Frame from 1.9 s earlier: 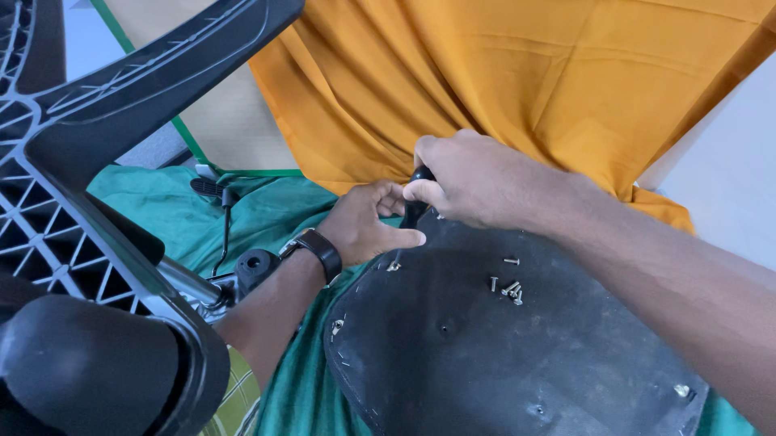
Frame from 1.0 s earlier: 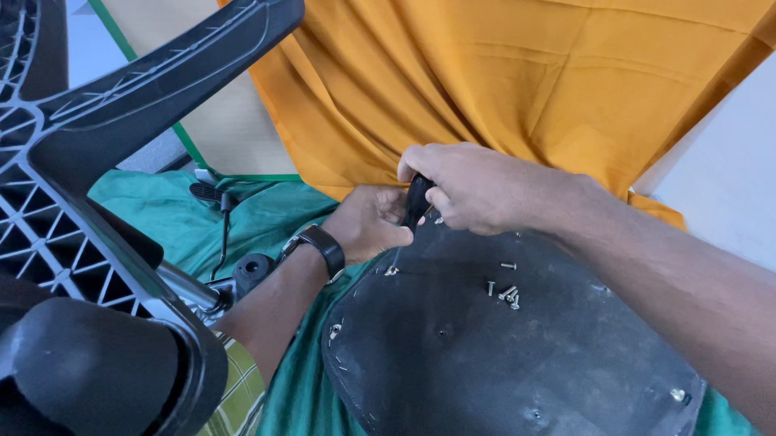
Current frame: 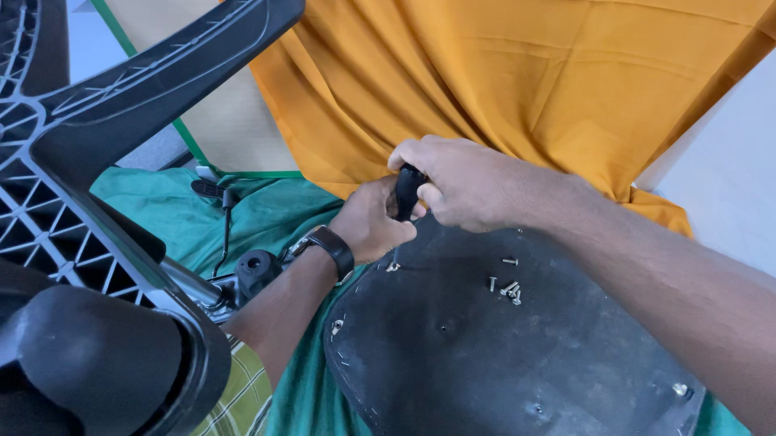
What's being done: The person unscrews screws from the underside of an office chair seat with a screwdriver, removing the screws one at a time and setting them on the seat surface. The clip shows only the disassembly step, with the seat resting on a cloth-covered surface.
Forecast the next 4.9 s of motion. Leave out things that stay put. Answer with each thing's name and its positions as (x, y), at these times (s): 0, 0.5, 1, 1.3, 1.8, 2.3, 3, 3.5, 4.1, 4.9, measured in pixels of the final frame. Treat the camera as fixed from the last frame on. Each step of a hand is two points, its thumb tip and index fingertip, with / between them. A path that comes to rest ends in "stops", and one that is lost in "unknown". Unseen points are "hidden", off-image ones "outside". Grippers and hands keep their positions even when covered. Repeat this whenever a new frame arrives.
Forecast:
black-handled screwdriver: (405, 203) (411, 210) (417, 211) (417, 217) (408, 214) (398, 236) (399, 224) (403, 220) (397, 219) (416, 231)
left hand: (411, 229)/(415, 204) (428, 237)/(400, 222) (413, 236)/(426, 211) (415, 241)/(420, 228) (415, 236)/(420, 227) (413, 233)/(422, 226) (405, 237)/(415, 234) (410, 241)/(396, 231) (404, 233)/(410, 220) (424, 249)/(403, 229)
right hand: (423, 193)/(397, 168) (394, 189)/(446, 185) (439, 210)/(428, 191) (419, 208)/(427, 193) (400, 201)/(434, 190) (395, 199)/(426, 198) (384, 207)/(394, 171) (401, 210)/(421, 189) (387, 200)/(425, 188) (406, 204)/(451, 224)

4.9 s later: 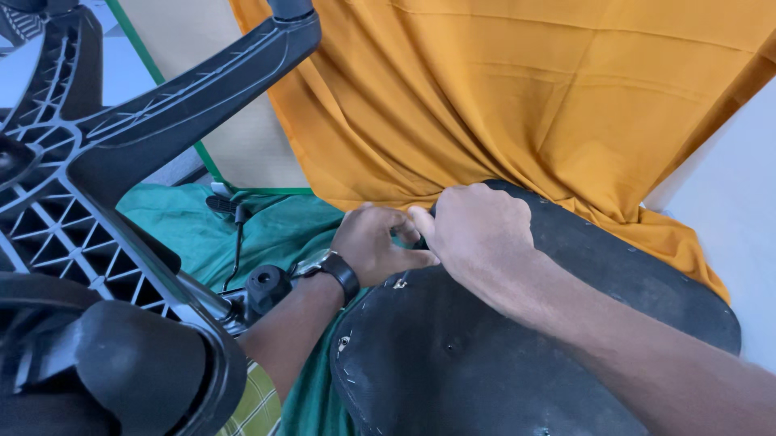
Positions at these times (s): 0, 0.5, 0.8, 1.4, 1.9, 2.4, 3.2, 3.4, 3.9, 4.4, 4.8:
black-handled screwdriver: (422, 243) (421, 235) (412, 238) (422, 234) (436, 237) (422, 242) (396, 233) (389, 235) (404, 235) (419, 235) (414, 229)
left hand: (431, 260)/(409, 241) (416, 257)/(411, 253) (420, 267)/(418, 264) (429, 249)/(415, 252) (439, 255)/(429, 244) (428, 270)/(411, 255) (406, 265)/(413, 260) (400, 266)/(406, 264) (403, 253)/(420, 242) (430, 256)/(419, 245) (413, 251)/(420, 241)
right hand: (412, 218)/(455, 235) (435, 232)/(422, 203) (416, 239)/(412, 213) (420, 211)/(456, 203) (437, 209)/(474, 224) (424, 216)/(449, 225) (392, 242)/(415, 223) (386, 247)/(410, 226) (389, 217)/(421, 214) (408, 220)/(451, 221) (420, 230)/(412, 192)

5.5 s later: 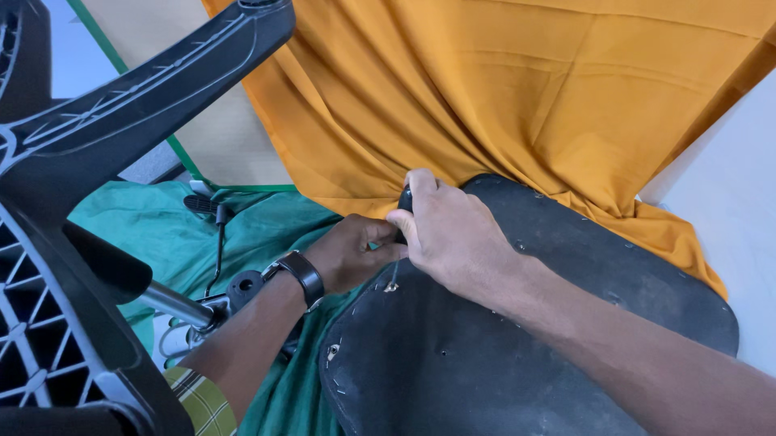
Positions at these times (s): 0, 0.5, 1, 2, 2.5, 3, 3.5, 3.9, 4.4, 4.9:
black-handled screwdriver: (401, 231) (418, 243) (402, 248) (403, 240) (406, 240) (409, 239) (410, 240) (412, 240) (412, 257) (407, 262)
left hand: (409, 250)/(410, 252) (411, 259)/(407, 245) (420, 270)/(401, 250) (403, 271)/(405, 264) (423, 280)/(421, 255) (407, 263)/(416, 246) (417, 278)/(415, 261) (418, 268)/(411, 265) (426, 274)/(429, 265) (419, 283)/(412, 257)
right hand: (392, 215)/(421, 197) (416, 216)/(461, 216) (385, 227)/(440, 239) (400, 255)/(428, 237) (406, 250)/(435, 267) (419, 253)/(404, 204) (416, 249)/(415, 224) (415, 251)/(432, 225) (421, 251)/(456, 288) (413, 255)/(447, 286)

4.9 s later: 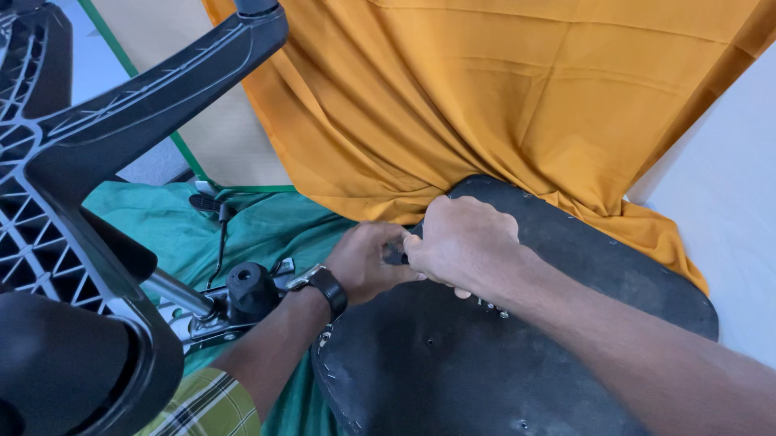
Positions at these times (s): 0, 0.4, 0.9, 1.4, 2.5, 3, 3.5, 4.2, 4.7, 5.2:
black-handled screwdriver: (405, 256) (414, 240) (397, 240) (401, 245) (400, 228) (401, 214) (406, 224) (392, 233) (386, 221) (391, 224)
left hand: (418, 276)/(411, 252) (411, 264)/(412, 238) (407, 279)/(402, 253) (409, 267)/(394, 242) (408, 247)/(391, 236) (397, 236)/(402, 224) (412, 242)/(402, 235) (406, 256)/(390, 239) (388, 247)/(396, 236) (407, 247)/(376, 237)
right hand: (410, 248)/(442, 277) (418, 239)/(412, 193) (405, 236)/(408, 217) (403, 227)/(437, 236) (388, 210)/(428, 208) (418, 213)/(394, 178) (413, 219)/(418, 222) (384, 225)/(418, 222) (389, 224)/(361, 184) (363, 213)/(414, 192)

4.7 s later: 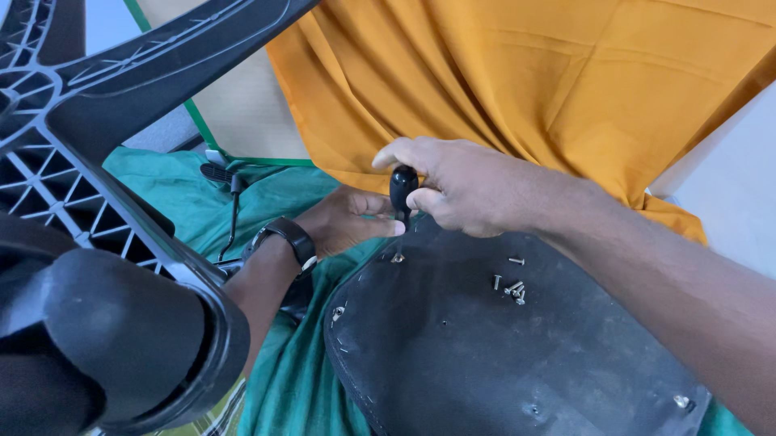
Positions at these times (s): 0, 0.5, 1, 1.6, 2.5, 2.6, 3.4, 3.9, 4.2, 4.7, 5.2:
black-handled screwdriver: (401, 202) (406, 206) (403, 197) (415, 207) (412, 221) (414, 220) (407, 219) (414, 234) (417, 230) (412, 227) (396, 250)
left hand: (400, 230)/(407, 220) (419, 231)/(387, 219) (404, 221)/(412, 213) (426, 237)/(403, 205) (405, 249)/(419, 227) (409, 251)/(412, 233) (411, 249)/(422, 233) (403, 271)/(402, 243) (410, 261)/(400, 248) (403, 276)/(401, 250) (394, 288)/(391, 253)
right hand: (408, 204)/(380, 161) (380, 191)/(433, 174) (401, 177)/(392, 136) (391, 187)/(452, 187) (420, 233)/(407, 213) (422, 231)/(403, 213) (407, 224)/(422, 243) (427, 224)/(443, 233) (424, 226)/(450, 215) (423, 240)/(418, 213) (399, 238)/(418, 224)

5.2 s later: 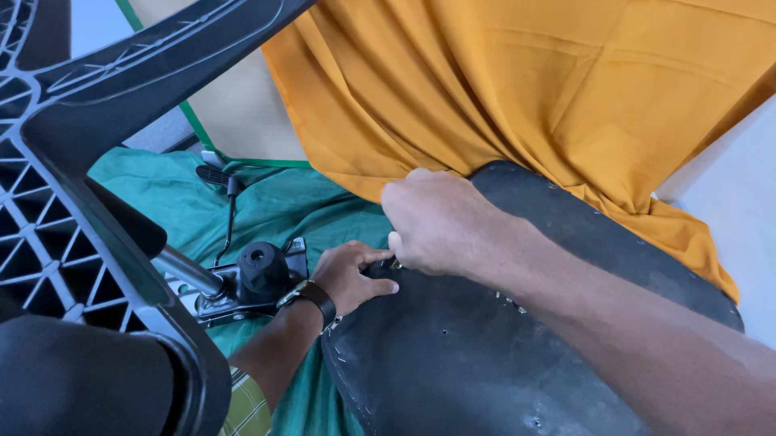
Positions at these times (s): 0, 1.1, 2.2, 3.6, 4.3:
black-handled screwdriver: (398, 256) (422, 248) (420, 240) (398, 258) (425, 244)
left hand: (394, 291)/(391, 255) (405, 278)/(396, 258) (399, 295)/(386, 251) (408, 271)/(395, 267) (399, 280)/(400, 253)
right hand: (400, 244)/(420, 229) (419, 226)/(458, 265) (426, 246)/(442, 229) (406, 241)/(436, 277) (438, 254)/(420, 221)

